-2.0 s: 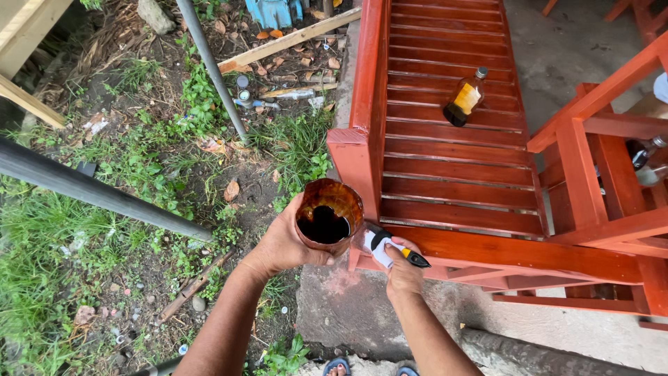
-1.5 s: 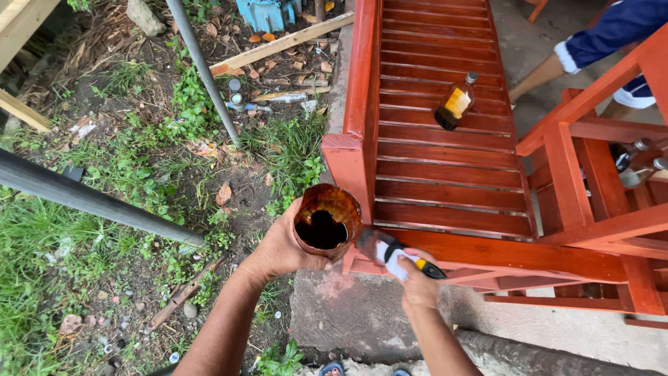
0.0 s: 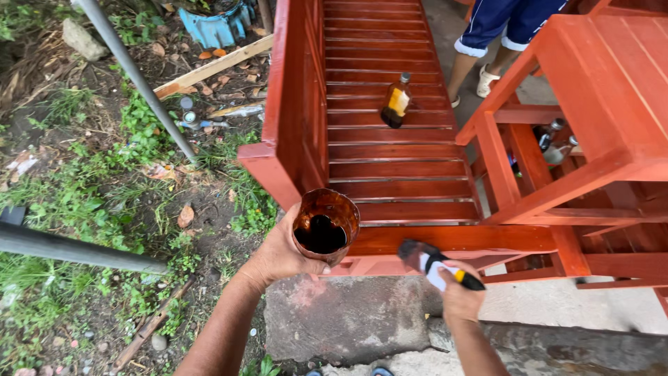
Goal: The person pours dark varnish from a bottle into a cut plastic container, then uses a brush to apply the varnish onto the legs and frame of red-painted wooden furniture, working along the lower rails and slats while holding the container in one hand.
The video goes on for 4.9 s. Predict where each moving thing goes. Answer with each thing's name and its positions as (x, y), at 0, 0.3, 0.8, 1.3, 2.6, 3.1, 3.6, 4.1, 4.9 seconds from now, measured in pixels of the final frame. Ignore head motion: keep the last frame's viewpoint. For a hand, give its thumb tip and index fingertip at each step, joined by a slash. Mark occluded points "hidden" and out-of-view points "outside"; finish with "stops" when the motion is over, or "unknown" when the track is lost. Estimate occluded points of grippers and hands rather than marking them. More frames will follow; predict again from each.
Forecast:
cut plastic varnish container: (325, 226) (349, 223) (342, 227) (264, 233) (236, 205) (241, 212) (243, 227) (242, 216) (240, 208)
paintbrush with black and yellow handle: (438, 266) (511, 267) (504, 264) (347, 256) (317, 175) (329, 196) (338, 239) (331, 203) (293, 154)
left hand: (327, 272)/(322, 204) (354, 270)/(346, 201) (349, 273)/(336, 206) (276, 281)/(260, 211) (253, 255)/(225, 182) (260, 259)/(231, 189) (260, 273)/(234, 208) (261, 264)/(232, 194) (260, 256)/(228, 183)
right hand: (437, 263)/(446, 257) (512, 263)/(520, 257) (501, 260)/(502, 255) (355, 270)/(345, 261) (316, 187)/(307, 180) (337, 209)/(326, 205) (346, 243)/(338, 243) (345, 212)/(331, 210) (304, 171)/(287, 168)

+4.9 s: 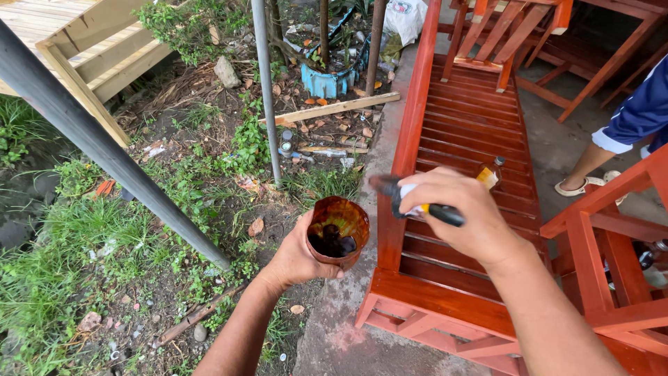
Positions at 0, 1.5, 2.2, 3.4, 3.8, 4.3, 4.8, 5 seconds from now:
cut plastic varnish container: (337, 231) (326, 243) (332, 225) (344, 247) (346, 257) (341, 266) (344, 262) (357, 262)
paintbrush with black and yellow handle: (413, 198) (394, 283) (445, 193) (449, 284) (449, 319) (439, 319) (424, 313) (444, 313)
left hand: (342, 277)/(331, 208) (331, 289)/(322, 225) (337, 271)/(328, 204) (348, 292)/(343, 228) (358, 299)/(343, 240) (358, 306)/(337, 252) (360, 302)/(349, 251) (367, 299)/(359, 249)
right hand: (417, 214)/(408, 208) (403, 294)/(392, 286) (445, 206)/(435, 196) (443, 292)/(451, 287) (446, 324)/(454, 319) (435, 327)/(443, 322) (423, 322)/(432, 316) (442, 322)/(455, 315)

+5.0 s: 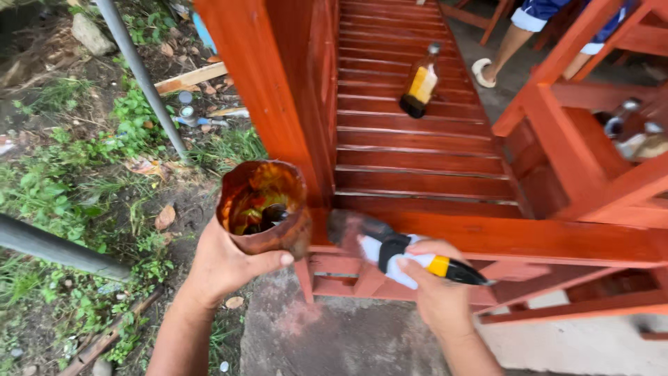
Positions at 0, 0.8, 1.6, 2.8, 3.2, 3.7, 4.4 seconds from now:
cut plastic varnish container: (264, 210) (234, 226) (325, 250) (414, 274) (424, 281) (409, 274) (349, 271)
paintbrush with black and yellow handle: (402, 254) (385, 254) (529, 251) (613, 247) (653, 247) (590, 260) (438, 269)
left hand: (288, 259)/(267, 192) (261, 253)/(228, 201) (339, 292)/(319, 224) (409, 324)/(403, 251) (419, 329)/(412, 256) (408, 325)/(399, 245) (355, 317)/(345, 243)
right hand: (401, 266)/(415, 253) (384, 265)/(399, 258) (523, 256)/(546, 265) (595, 244)/(599, 241) (640, 242)/(649, 241) (576, 252)/(581, 256) (422, 261)/(423, 267)

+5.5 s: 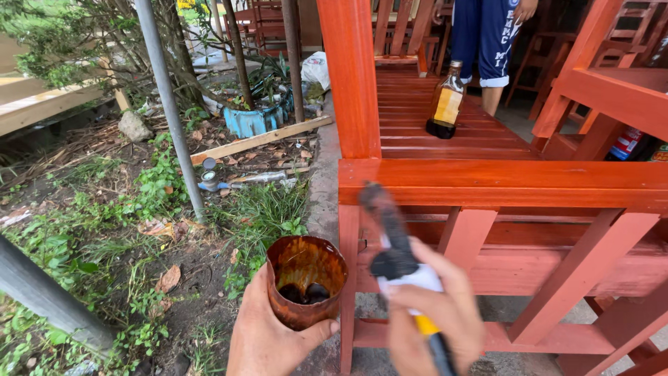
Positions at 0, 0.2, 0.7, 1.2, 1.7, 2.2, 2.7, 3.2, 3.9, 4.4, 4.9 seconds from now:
cut plastic varnish container: (306, 281) (313, 286) (318, 285) (326, 280) (327, 280) (328, 284) (323, 283) (324, 285) (325, 279) (312, 278) (314, 280)
paintbrush with black and yellow handle: (405, 277) (453, 288) (395, 266) (412, 246) (408, 242) (394, 241) (421, 228) (399, 245) (403, 256) (405, 266) (421, 246)
left hand: (338, 323)/(276, 252) (343, 331)/(279, 259) (348, 330)/(287, 256) (355, 332)/(291, 253) (357, 329)/(288, 249) (356, 333)/(287, 254) (352, 334)/(286, 257) (352, 334)/(284, 254) (355, 326)/(285, 251) (341, 329)/(276, 251) (341, 332)/(276, 252)
right hand: (389, 287)/(395, 292) (438, 298)/(446, 300) (396, 291)/(392, 288) (394, 251)/(404, 253) (412, 251)/(404, 249) (402, 254)/(393, 250) (415, 238)/(410, 234) (406, 253)/(400, 248) (391, 260)/(392, 263) (392, 271)/(393, 275) (402, 250)/(418, 252)

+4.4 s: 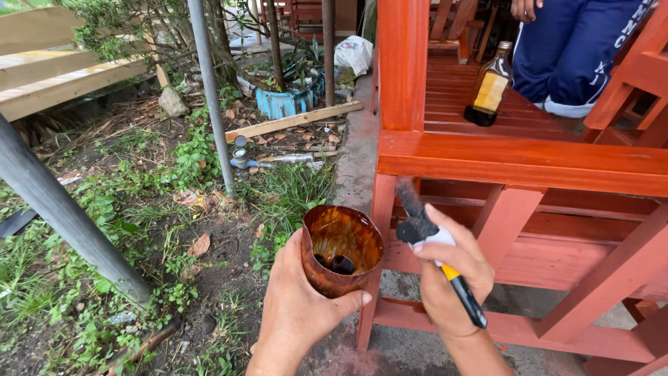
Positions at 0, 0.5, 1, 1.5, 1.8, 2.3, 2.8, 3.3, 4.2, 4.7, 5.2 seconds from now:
cut plastic varnish container: (340, 250) (342, 251) (347, 252) (349, 251) (360, 251) (349, 248) (352, 250) (352, 249) (359, 250) (349, 250) (347, 250)
paintbrush with black and yellow handle: (434, 247) (452, 229) (441, 226) (443, 261) (434, 304) (436, 275) (420, 307) (410, 313) (417, 309) (421, 298) (410, 319)
left hand: (366, 300)/(306, 221) (366, 303)/(306, 221) (369, 302)/(314, 223) (375, 303)/(316, 223) (385, 302)/(330, 225) (376, 298)/(319, 223) (376, 297)/(320, 226) (375, 299)/(319, 226) (379, 298)/(325, 227) (368, 297)/(315, 227) (366, 295)/(316, 229)
right hand: (420, 250)/(422, 253) (432, 231)/(448, 235) (424, 217)/(437, 217) (429, 265)/(442, 266) (426, 310)/(440, 310) (427, 281)/(440, 280) (434, 300)/(433, 297) (404, 301)/(415, 302) (406, 299)/(415, 298) (425, 288)/(432, 291) (403, 308)/(415, 309)

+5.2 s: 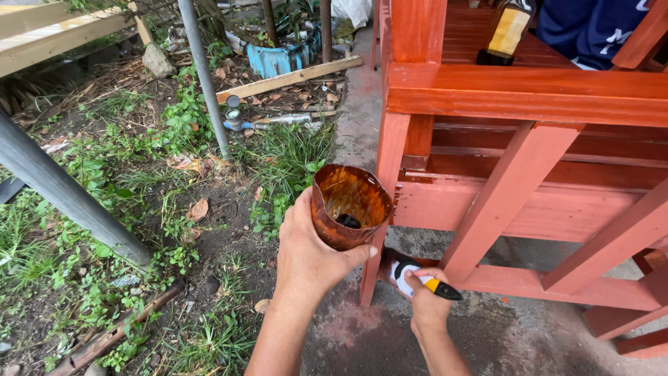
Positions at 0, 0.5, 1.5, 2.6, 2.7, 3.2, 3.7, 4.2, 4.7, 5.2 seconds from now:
cut plastic varnish container: (351, 207) (348, 208) (336, 200) (319, 197) (319, 196) (326, 196) (336, 198) (336, 200) (345, 201) (354, 207)
paintbrush with black and yellow handle: (413, 277) (427, 266) (398, 268) (438, 213) (424, 204) (384, 303) (413, 258) (420, 241) (402, 267) (388, 290)
left hand: (371, 253)/(317, 186) (369, 254)/(309, 184) (360, 244)/(299, 181) (350, 236)/(279, 176) (350, 237)/(281, 177) (353, 237)/(289, 181) (358, 242)/(296, 180) (359, 244)/(300, 184) (364, 249)/(305, 184) (375, 254)/(323, 189)
right hand: (407, 266)/(418, 267) (432, 259)/(438, 260) (405, 283)/(399, 275) (437, 247)/(438, 236) (428, 241)/(430, 233) (388, 322)/(387, 318) (420, 271)/(411, 271) (431, 257)/(424, 254) (411, 281)/(405, 277) (398, 301)/(390, 298)

